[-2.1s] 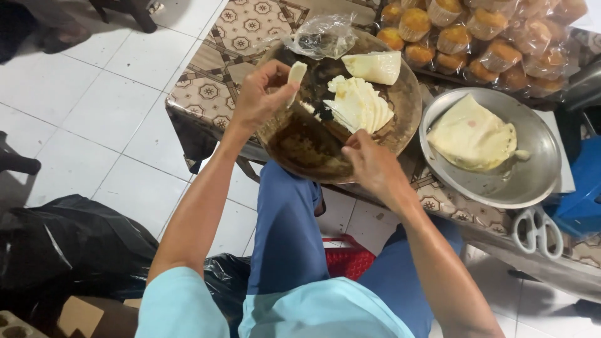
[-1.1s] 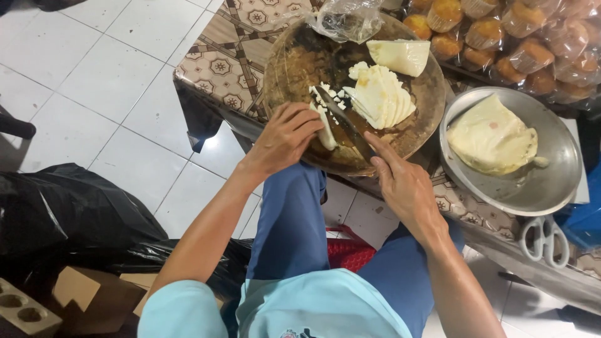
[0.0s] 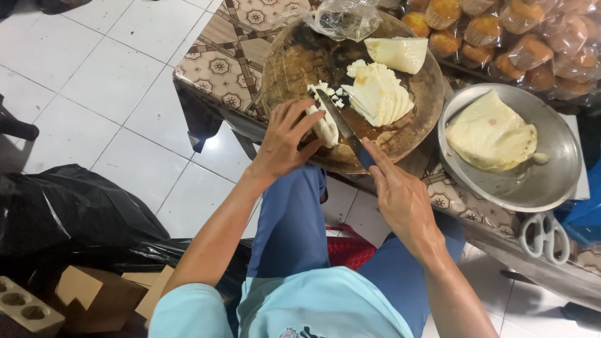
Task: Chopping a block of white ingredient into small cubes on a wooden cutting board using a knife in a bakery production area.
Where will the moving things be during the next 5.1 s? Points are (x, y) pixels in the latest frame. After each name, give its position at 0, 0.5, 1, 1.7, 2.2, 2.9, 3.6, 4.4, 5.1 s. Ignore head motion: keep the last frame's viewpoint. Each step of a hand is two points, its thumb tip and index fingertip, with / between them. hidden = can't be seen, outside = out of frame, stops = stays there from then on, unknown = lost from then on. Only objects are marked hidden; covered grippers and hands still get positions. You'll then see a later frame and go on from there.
kitchen knife with blue handle: (348, 133) (358, 133) (359, 134) (353, 130) (339, 130) (330, 136) (329, 139) (342, 130) (367, 125)
left hand: (326, 137)/(326, 113) (321, 140)/(324, 124) (319, 134)/(319, 122) (308, 127)/(314, 117) (305, 118)/(303, 103) (303, 113)/(302, 112) (303, 114)/(302, 114) (300, 109)/(301, 106) (325, 147)/(325, 112)
right hand: (372, 166)/(362, 135) (381, 168)/(376, 138) (380, 169)/(379, 141) (377, 164)/(369, 137) (362, 161)/(349, 133) (357, 167)/(342, 138) (353, 167)/(336, 141) (364, 158)/(350, 127) (394, 159)/(383, 130)

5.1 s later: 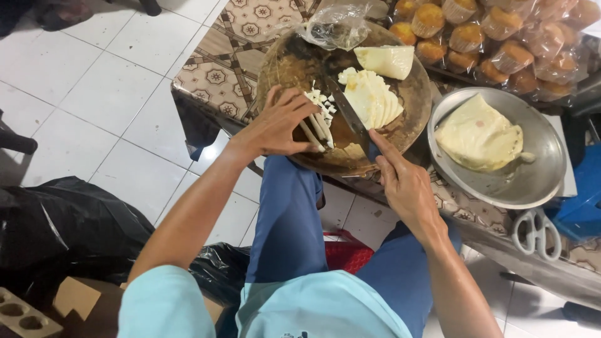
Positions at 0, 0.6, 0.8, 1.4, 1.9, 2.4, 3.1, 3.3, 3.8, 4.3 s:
kitchen knife with blue handle: (357, 127) (358, 128) (357, 130) (359, 134) (366, 172) (379, 157) (391, 138) (388, 122) (367, 139) (372, 148)
left hand: (319, 150)/(318, 117) (308, 140)/(319, 123) (308, 140)/(317, 121) (307, 140)/(309, 120) (299, 135)/(304, 121) (305, 137)/(302, 126) (308, 142)/(304, 129) (304, 140)/(307, 125) (324, 142)/(321, 120) (325, 147)/(319, 127)
right hand: (384, 159)/(373, 131) (382, 162)/(373, 135) (380, 162)/(372, 136) (382, 163)/(372, 139) (409, 195)/(393, 181) (410, 175)/(399, 161) (421, 165)/(416, 143) (413, 151)/(411, 130) (397, 177)/(381, 152) (405, 187)/(388, 163)

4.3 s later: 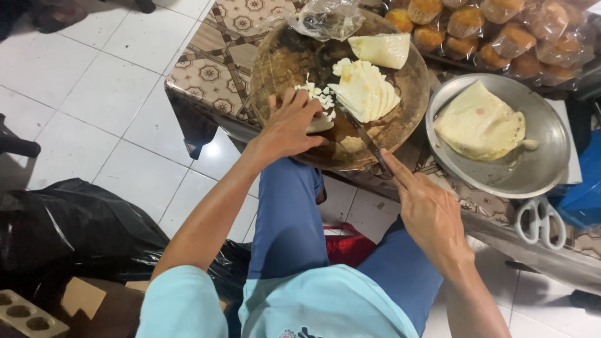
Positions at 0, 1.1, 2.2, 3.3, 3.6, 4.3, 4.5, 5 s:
kitchen knife with blue handle: (367, 141) (351, 138) (342, 145) (342, 142) (336, 146) (334, 148) (331, 141) (328, 143)
left hand: (321, 140)/(315, 120) (316, 126)/(315, 118) (317, 123)/(313, 124) (308, 127)/(305, 122) (313, 120)/(309, 126) (311, 124)/(305, 125) (310, 122)/(304, 125) (306, 127)/(302, 124)
right hand: (402, 180)/(384, 155) (381, 184)/(365, 152) (373, 197)/(354, 162) (374, 189)/(355, 153) (367, 195)/(347, 160) (364, 191)/(346, 158) (361, 180)/(341, 150) (356, 183)/(338, 151)

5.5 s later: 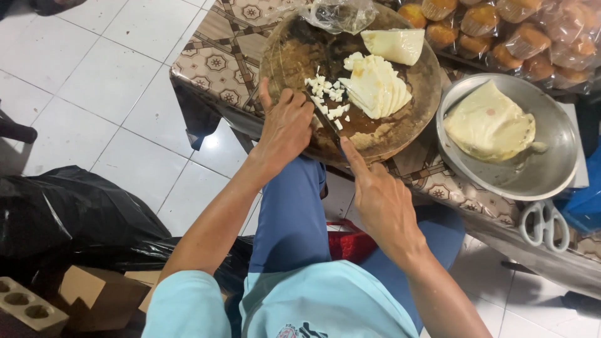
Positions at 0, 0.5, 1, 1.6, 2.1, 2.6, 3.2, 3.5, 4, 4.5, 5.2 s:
kitchen knife with blue handle: (334, 134) (334, 125) (328, 128) (322, 130) (323, 130) (323, 121) (317, 124) (317, 129) (317, 124) (311, 127) (315, 123)
left hand: (306, 120)/(304, 117) (307, 122)/(304, 114) (307, 121)/(303, 117) (307, 117)/(300, 122) (299, 116)/(298, 120) (294, 120)/(299, 115) (295, 119)/(298, 122) (295, 117)/(296, 121) (289, 120)/(292, 119) (288, 120)/(291, 120) (288, 118)/(287, 122)
right hand: (363, 175)/(345, 142) (360, 161)/(345, 131) (353, 167)/(337, 137) (350, 171)/(333, 140) (352, 163)/(335, 134) (351, 157)/(335, 128) (346, 154)/(328, 128) (346, 163)/(327, 134) (346, 159)/(327, 130) (338, 159)/(322, 132) (342, 157)/(324, 128)

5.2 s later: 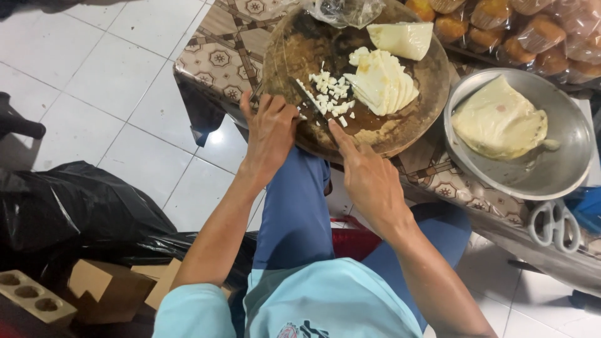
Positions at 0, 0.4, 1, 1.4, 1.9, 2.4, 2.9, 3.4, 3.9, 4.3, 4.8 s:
kitchen knife with blue handle: (323, 120) (317, 125) (383, 116) (388, 125) (431, 142) (432, 140) (421, 149) (383, 165) (361, 125) (371, 110) (367, 116)
white ingredient slice: hidden hidden hidden hidden hidden (368, 82) (360, 94) (361, 92) (365, 91) (344, 91) (334, 109)
pile of small white cubes: (330, 94) (330, 94) (350, 85) (349, 86) (347, 104) (347, 104) (347, 104) (347, 104) (340, 99) (344, 57) (343, 71)
left hand: (295, 114)/(294, 118) (294, 117)/(294, 117) (359, 110)/(357, 89) (361, 128)/(365, 88) (318, 72)/(319, 73) (365, 95)/(376, 59) (348, 96)/(348, 85) (344, 84)/(351, 81) (361, 90)/(364, 85) (341, 98)/(347, 91) (327, 113)/(331, 104)
right hand: (350, 155)/(333, 125) (345, 161)/(327, 131) (384, 141)/(416, 98) (393, 148)/(421, 104) (427, 172)/(436, 151) (452, 179)/(458, 163) (452, 189)/(445, 172) (414, 186)/(403, 175) (371, 140)/(367, 134) (384, 122)/(377, 115) (388, 139)/(381, 121)

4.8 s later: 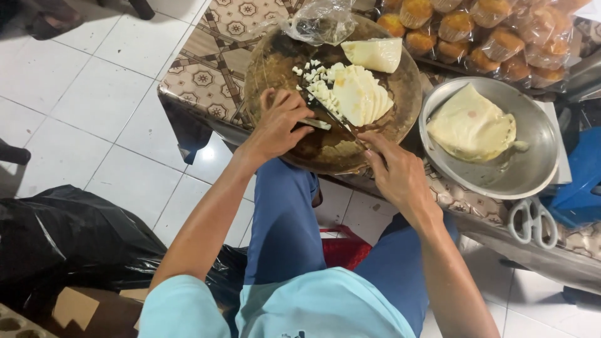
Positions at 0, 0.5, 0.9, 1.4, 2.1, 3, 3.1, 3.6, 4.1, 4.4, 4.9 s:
kitchen knife with blue handle: (345, 129) (347, 136) (345, 136) (348, 142) (343, 147) (342, 140) (339, 140) (335, 139) stops
left hand: (309, 127)/(312, 118) (309, 127)/(308, 127) (317, 126)/(317, 127) (318, 124)/(320, 125) (316, 125)/(320, 127) (319, 125)/(315, 129) (316, 125)/(315, 128) (315, 127)/(313, 127) stops
right hand: (366, 150)/(358, 133) (368, 160)/(361, 145) (374, 164)/(361, 146) (379, 188)/(361, 161) (374, 188)/(357, 161) (371, 176)/(355, 150) (372, 179)/(354, 154) (364, 177)/(349, 149) (354, 176)/(340, 148) (359, 177)/(346, 147) (357, 183)/(340, 154)

